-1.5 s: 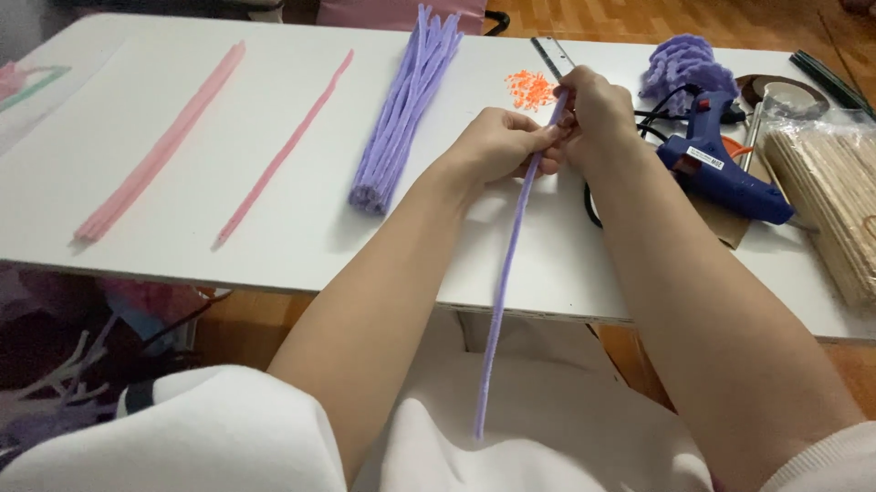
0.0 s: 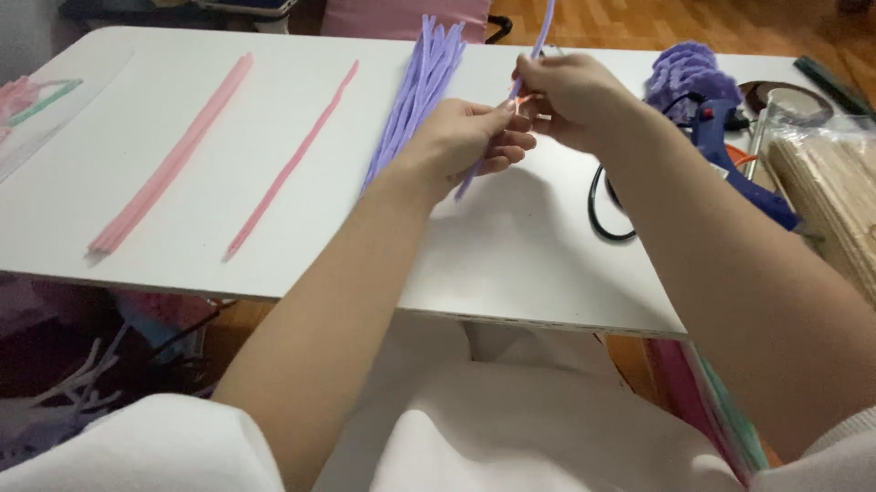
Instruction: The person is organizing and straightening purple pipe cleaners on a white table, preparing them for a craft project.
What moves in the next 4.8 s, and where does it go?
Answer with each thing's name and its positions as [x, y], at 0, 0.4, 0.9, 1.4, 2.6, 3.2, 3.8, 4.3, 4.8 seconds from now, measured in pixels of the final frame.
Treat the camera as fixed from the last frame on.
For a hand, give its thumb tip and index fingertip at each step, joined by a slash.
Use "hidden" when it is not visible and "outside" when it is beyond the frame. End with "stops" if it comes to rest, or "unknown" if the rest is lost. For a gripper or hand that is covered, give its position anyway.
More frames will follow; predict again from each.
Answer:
single purple pipe cleaner: [516, 93] [462, 93] [432, 94] hidden hidden hidden hidden hidden hidden
bundle of purple pipe cleaners: [415, 104] [415, 104] [415, 104] [415, 104] [415, 104] [415, 104] [415, 104] [415, 104] [384, 133]
left hand: [514, 100]/[528, 126] [464, 92]/[479, 121] [323, 104]/[374, 100] [395, 133]/[420, 120] [403, 137]/[434, 139] [340, 108]/[396, 97] [352, 102]/[385, 108] [314, 64]/[365, 58] [375, 64]/[440, 89]
right hand: [513, 61]/[511, 86] [463, 58]/[464, 75] [434, 76]/[441, 97] [424, 83]/[434, 108] [467, 106]/[451, 98] [477, 84]/[464, 66] [359, 137]/[350, 101] [452, 86]/[477, 85] [429, 87]/[439, 81]

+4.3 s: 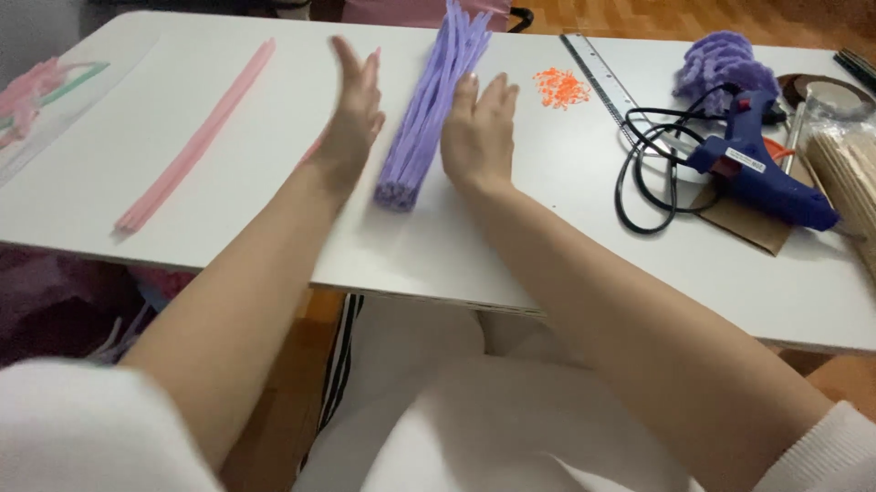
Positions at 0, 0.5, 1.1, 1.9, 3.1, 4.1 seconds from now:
left hand: [339, 50]/[388, 46] [403, 49]/[465, 79] [412, 55]/[452, 92] [447, 109]/[432, 65] [449, 96]/[440, 65] [439, 111]/[420, 65]
right hand: [476, 77]/[500, 77] [453, 77]/[462, 71] [447, 79]/[423, 107] [447, 79]/[430, 86] [446, 81]/[428, 94] [470, 106]/[460, 69]

